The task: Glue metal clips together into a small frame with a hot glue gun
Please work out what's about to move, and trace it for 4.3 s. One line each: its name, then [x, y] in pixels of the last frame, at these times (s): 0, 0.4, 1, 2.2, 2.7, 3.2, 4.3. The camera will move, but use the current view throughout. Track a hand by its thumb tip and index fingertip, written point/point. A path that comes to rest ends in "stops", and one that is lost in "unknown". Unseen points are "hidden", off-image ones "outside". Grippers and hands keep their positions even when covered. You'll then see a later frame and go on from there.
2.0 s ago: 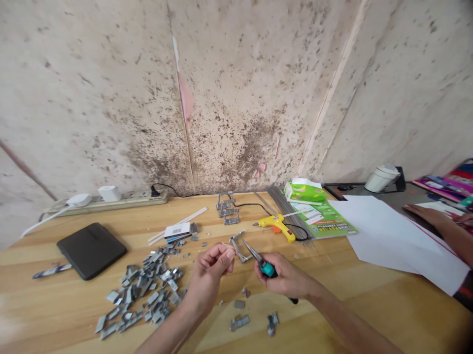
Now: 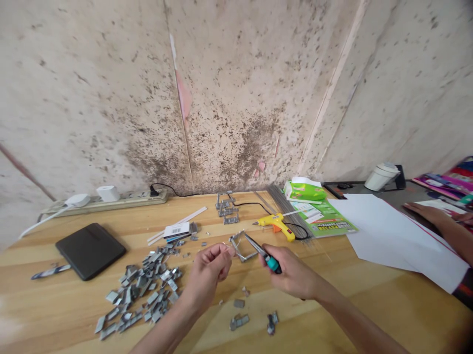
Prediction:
needle-nose pliers with teal and black handles: [269, 261] [267, 267] [267, 270] [267, 270] [266, 273] [264, 280] [272, 271]
small thin metal staple strip: [226, 246] [238, 250] [238, 250] [237, 253] [238, 255] [236, 257] [222, 240]
left hand: [234, 247]/[233, 261] [236, 250]/[230, 265] [239, 255]/[232, 274] [234, 258]/[235, 266] [237, 256]/[235, 268] [237, 265]/[241, 268] [221, 239]/[222, 245]
right hand: [275, 277]/[265, 269] [276, 283]/[262, 275] [273, 283]/[266, 281] [274, 284]/[261, 277] [269, 284]/[262, 283] [260, 299]/[256, 291] [280, 288]/[264, 281]

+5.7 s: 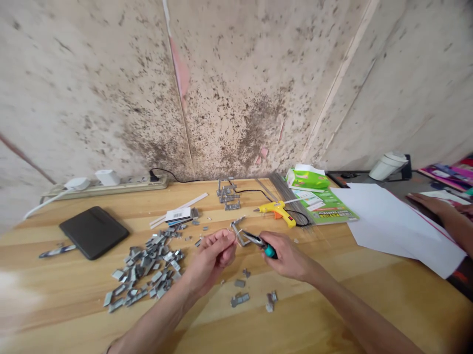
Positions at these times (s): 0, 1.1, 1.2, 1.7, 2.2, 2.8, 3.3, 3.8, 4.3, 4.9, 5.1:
small thin metal staple strip: [237, 233] [240, 241] [240, 242] [238, 238] [239, 234] [240, 237] [241, 240] [238, 235] [241, 243] [234, 236] [233, 238]
left hand: [235, 235]/[233, 249] [239, 240]/[234, 256] [239, 242]/[233, 258] [234, 237]/[232, 254] [237, 235]/[236, 246] [240, 239]/[237, 248] [240, 240]/[236, 255] [236, 236]/[235, 248] [237, 245]/[235, 258] [232, 238]/[231, 252] [230, 238]/[231, 247]
right hand: [267, 254]/[264, 253] [264, 262]/[263, 260] [264, 263]/[263, 262] [266, 265]/[263, 257] [263, 264]/[259, 257] [264, 262]/[261, 258] [265, 259]/[264, 258] [263, 259]/[263, 256] [266, 263]/[266, 262] stops

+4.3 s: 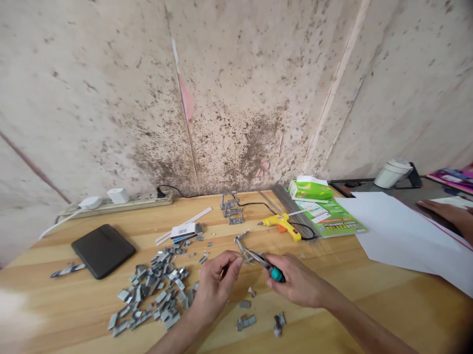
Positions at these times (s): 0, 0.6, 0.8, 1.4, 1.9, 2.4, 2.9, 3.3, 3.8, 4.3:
needle-nose pliers with teal and black handles: [273, 271] [275, 268] [274, 269] [274, 273] [279, 279] [283, 278] [280, 282] [279, 284] [282, 289] [282, 289]
small thin metal staple strip: [245, 260] [237, 252] [237, 254] [234, 255] [237, 256] [240, 258] [243, 260] [244, 262] [257, 272] [266, 283]
left hand: [241, 261]/[240, 275] [236, 254]/[235, 269] [234, 254]/[235, 264] [231, 251]/[233, 260] [234, 253]/[236, 263] [238, 255]/[239, 266] [242, 258]/[242, 268] [241, 259]/[243, 269] [253, 269]/[250, 284] [258, 277]/[255, 294]
right hand: [272, 280]/[271, 279] [271, 282]/[273, 277] [270, 282]/[270, 277] [277, 284]/[272, 281] [282, 293]/[276, 280] [287, 292]/[280, 278] [286, 294]/[278, 284] [283, 302]/[275, 287] [274, 261]/[262, 259] [268, 273]/[261, 273]

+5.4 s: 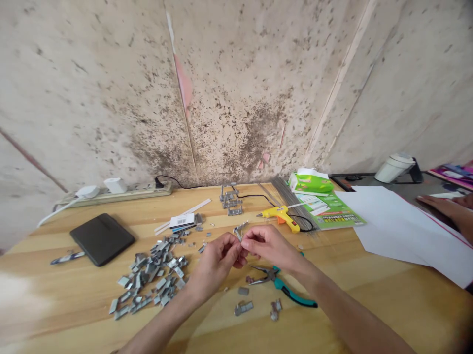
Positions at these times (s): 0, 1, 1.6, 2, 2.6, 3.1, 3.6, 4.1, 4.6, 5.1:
small thin metal staple strip: [241, 241] [243, 239] [244, 250] [243, 253] [245, 239] [243, 241] [243, 242] [246, 240] [246, 238] [243, 243]
left hand: [245, 244]/[242, 254] [246, 244]/[242, 250] [242, 255]/[241, 260] [239, 258]/[239, 261] [244, 243]/[244, 245] [249, 245]/[244, 244] [250, 247]/[242, 248] [249, 246]/[247, 242] [246, 244]/[246, 245] [243, 245]/[243, 250]
right hand: [243, 245]/[244, 251] [242, 237]/[246, 243] [249, 250]/[244, 255] [250, 254]/[245, 259] [246, 239]/[248, 244] [245, 237]/[246, 244] [245, 241]/[244, 249] [250, 242]/[246, 248] [252, 244]/[247, 254] [246, 246]/[242, 250]

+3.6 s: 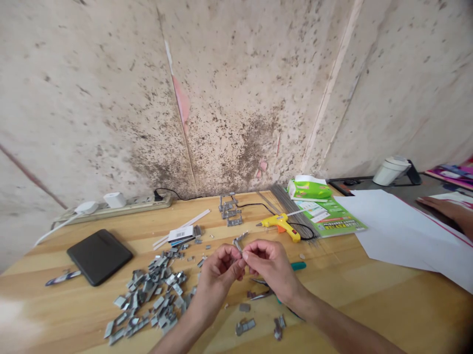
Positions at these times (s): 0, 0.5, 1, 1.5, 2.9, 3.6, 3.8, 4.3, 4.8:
left hand: [249, 260]/[241, 261] [247, 259]/[246, 255] [245, 257]/[245, 258] [242, 258]/[242, 263] [238, 259]/[235, 262] [245, 259]/[246, 253] [243, 258]/[245, 255] stops
right hand: [244, 254]/[243, 262] [249, 254]/[245, 261] [251, 256]/[246, 267] [245, 259]/[241, 263] [245, 263]/[250, 274] [250, 257]/[251, 263] [248, 260]/[250, 265] [249, 258]/[250, 260] [246, 266]/[246, 263]

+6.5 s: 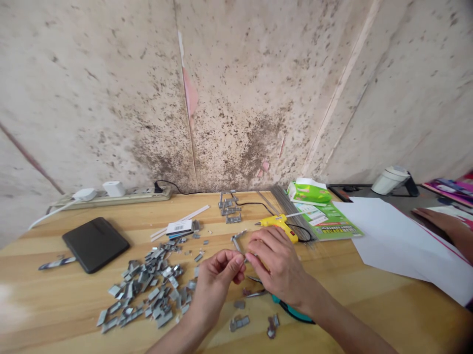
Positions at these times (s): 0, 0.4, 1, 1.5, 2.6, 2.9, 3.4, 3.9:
needle-nose pliers with teal and black handles: [274, 289] [274, 289] [274, 289] [277, 289] [280, 240] [273, 239] [275, 242] [275, 243]
small thin metal staple strip: [245, 258] [244, 259] [244, 259] [236, 249] [239, 261] [239, 264] [242, 269] [243, 270]
left hand: [245, 257]/[243, 268] [245, 256]/[243, 268] [244, 260]/[243, 266] [237, 250]/[234, 259] [240, 256]/[233, 266] [238, 257]/[231, 268] [243, 261]/[235, 271] [243, 262]/[234, 273]
right hand: [252, 253]/[250, 256] [251, 254]/[247, 260] [249, 255]/[247, 263] [290, 310]/[282, 295] [286, 237]/[273, 230] [277, 237]/[266, 234] [279, 241]/[267, 237] [276, 242]/[269, 235]

